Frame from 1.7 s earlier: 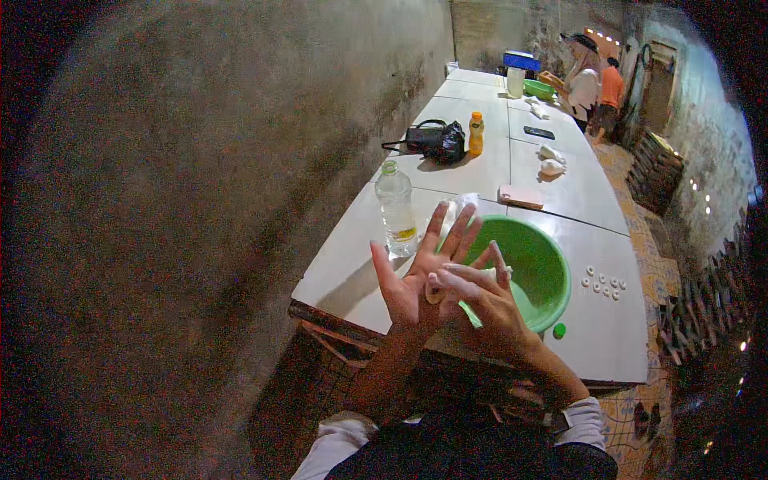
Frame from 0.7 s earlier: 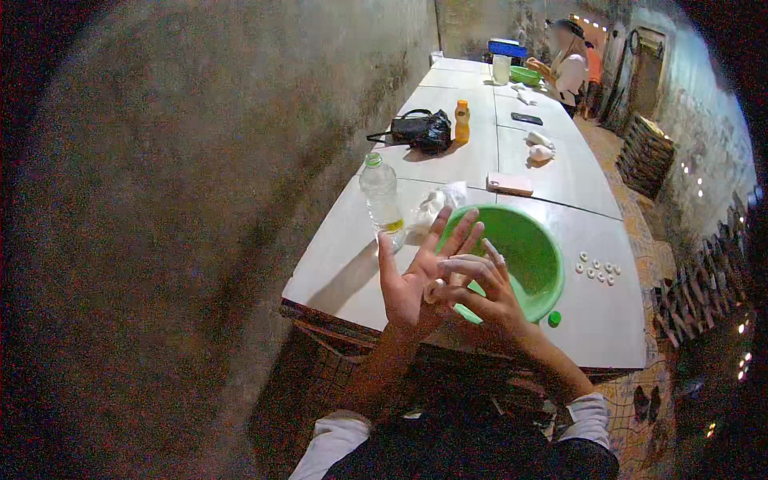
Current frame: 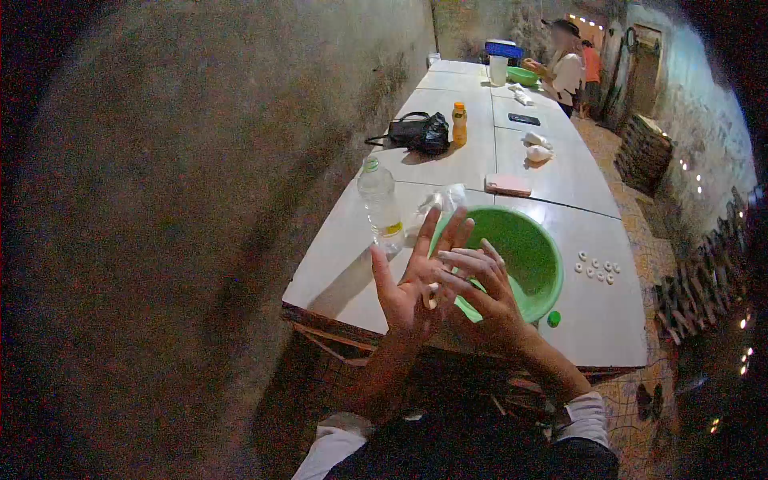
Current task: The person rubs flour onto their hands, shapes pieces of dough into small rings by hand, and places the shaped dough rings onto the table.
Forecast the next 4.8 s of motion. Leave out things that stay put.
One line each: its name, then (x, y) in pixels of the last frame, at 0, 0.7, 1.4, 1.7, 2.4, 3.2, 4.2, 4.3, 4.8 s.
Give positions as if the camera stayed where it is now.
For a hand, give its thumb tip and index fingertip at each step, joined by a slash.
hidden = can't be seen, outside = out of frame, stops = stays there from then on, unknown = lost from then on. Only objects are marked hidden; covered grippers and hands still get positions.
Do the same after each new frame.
right hand: (442, 302)/(438, 279) (445, 305)/(445, 291) (450, 307)/(447, 296) (450, 309)/(445, 296) (451, 323)/(439, 293) (441, 286)/(439, 269) (447, 311)/(433, 285) (438, 320)/(425, 294) (449, 325)/(440, 304)

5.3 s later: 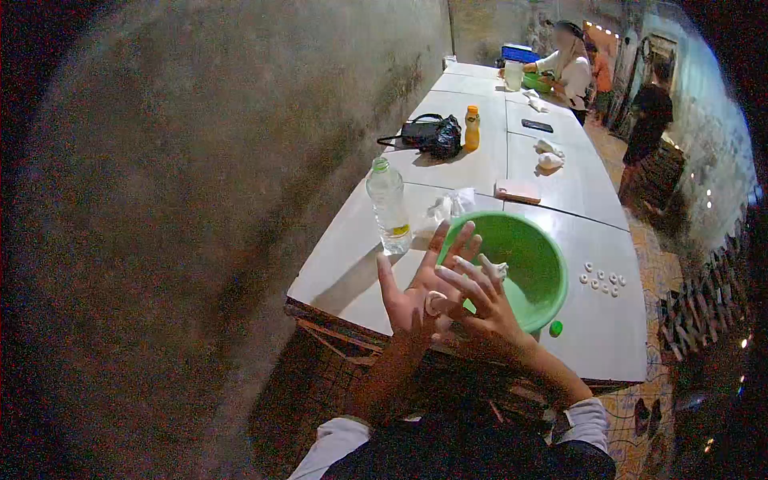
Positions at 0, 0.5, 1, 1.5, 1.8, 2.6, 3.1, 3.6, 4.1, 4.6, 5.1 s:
small piece of white dough: (434, 304) (433, 310) (433, 312) (424, 308) (427, 311) (436, 316) (433, 317) (431, 320) (431, 323) (432, 314) (427, 310)
left hand: (375, 248)/(449, 219) (374, 250)/(451, 223) (393, 244)/(468, 239) (356, 259)/(428, 222) (351, 271)/(422, 220) (373, 261)/(449, 221) (369, 262)/(446, 221) unknown
right hand: (435, 334)/(439, 302) (447, 312)/(442, 292) (446, 321)/(433, 293) (435, 337)/(439, 297) (443, 323)/(446, 311) (451, 317)/(446, 302) (452, 330)/(440, 306) (450, 335)/(433, 311) (447, 335)/(432, 315) (445, 326)/(431, 291) (445, 306)/(428, 278)

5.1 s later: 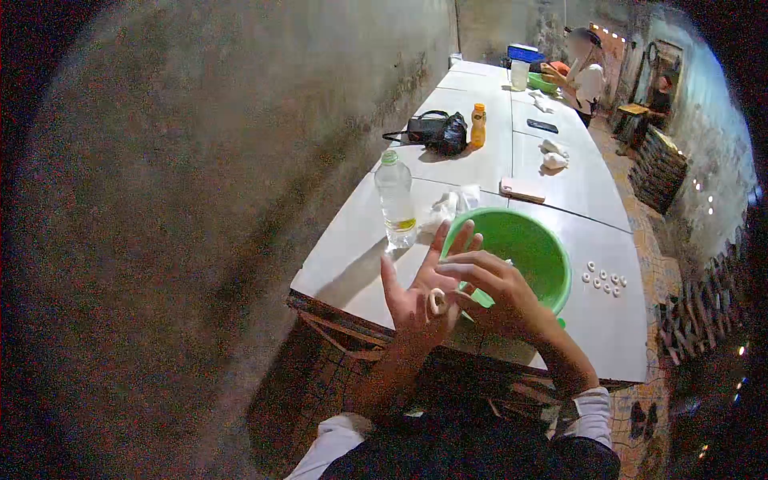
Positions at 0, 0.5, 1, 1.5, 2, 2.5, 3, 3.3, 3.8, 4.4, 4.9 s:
right hand: (454, 298)/(440, 269) (460, 316)/(446, 302) (455, 317)/(450, 303) (457, 314)/(452, 297) (447, 316)/(432, 302) (444, 312)/(434, 293) (445, 302)/(441, 283) (450, 297)/(445, 279) (455, 297)/(441, 280) (456, 288)/(452, 258) (432, 286)/(436, 249)

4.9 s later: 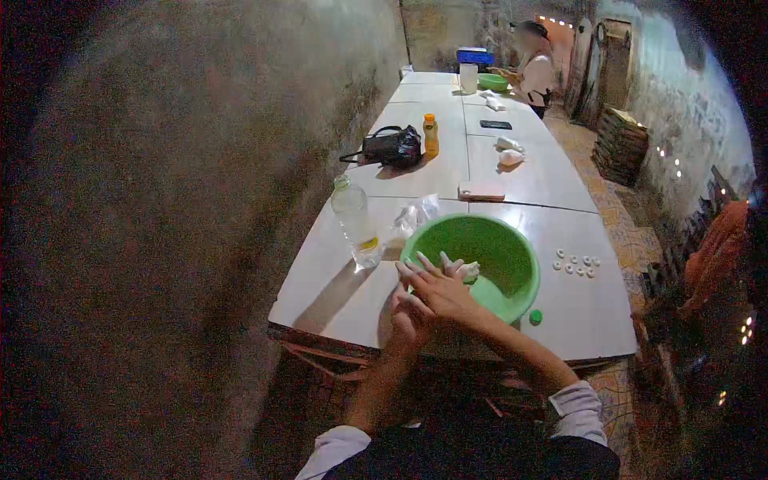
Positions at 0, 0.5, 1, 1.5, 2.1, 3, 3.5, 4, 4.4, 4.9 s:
left hand: (405, 267)/(451, 255) (440, 283)/(438, 269) (424, 257)/(459, 235) (396, 290)/(404, 258) (478, 303)/(479, 269) (376, 257)/(431, 235) (373, 257)/(437, 235) unknown
right hand: (397, 300)/(396, 264) (431, 268)/(421, 233) (410, 295)/(410, 240) (404, 306)/(396, 264) (390, 290)/(388, 251) (422, 337)/(422, 283) (423, 345)/(423, 283) (423, 353)/(424, 292) (422, 358)/(420, 303) (437, 335)/(439, 276)

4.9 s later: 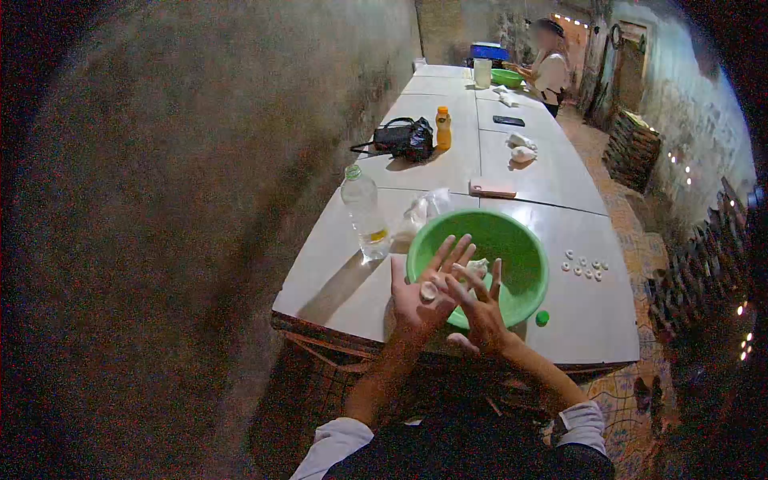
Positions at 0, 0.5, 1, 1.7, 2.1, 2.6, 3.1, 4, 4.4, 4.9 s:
small piece of white dough: (428, 292) (439, 290) (446, 291) (450, 293) (447, 293) (450, 297) (447, 297) (437, 305) stops
left hand: (392, 250)/(453, 233) (408, 249)/(471, 237) (414, 246)/(480, 237) (417, 246)/(484, 238) (416, 250)/(485, 240) (416, 249)/(487, 242) (414, 251)/(483, 244) (400, 252)/(466, 250) stops
right hand: (445, 333)/(450, 273) (436, 341)/(444, 278) (442, 350)/(451, 292) (450, 342)/(460, 281) (444, 346)/(452, 288) (447, 341)/(456, 296) (444, 333)/(452, 286) (447, 300)/(442, 294) (453, 312)/(443, 299) (450, 305)/(448, 300)

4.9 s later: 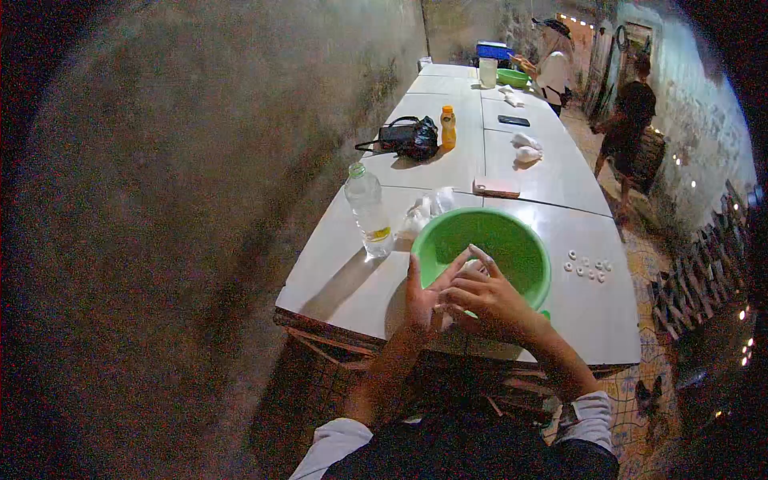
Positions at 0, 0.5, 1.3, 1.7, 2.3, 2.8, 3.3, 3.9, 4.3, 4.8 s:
left hand: (407, 251)/(471, 252) (409, 256)/(468, 260) (394, 251)/(466, 241) (393, 250)/(464, 243) (389, 251)/(458, 237) (382, 256)/(447, 233) (381, 254)/(447, 236) (381, 257)/(447, 244) stops
right hand: (451, 303)/(449, 298) (453, 301)/(447, 292) (448, 312)/(439, 297) (442, 310)/(439, 298) (439, 316)/(434, 297) (445, 312)/(438, 295) (441, 300)/(442, 294) (441, 304)/(427, 287) (441, 308)/(429, 289) (442, 307)/(427, 274)

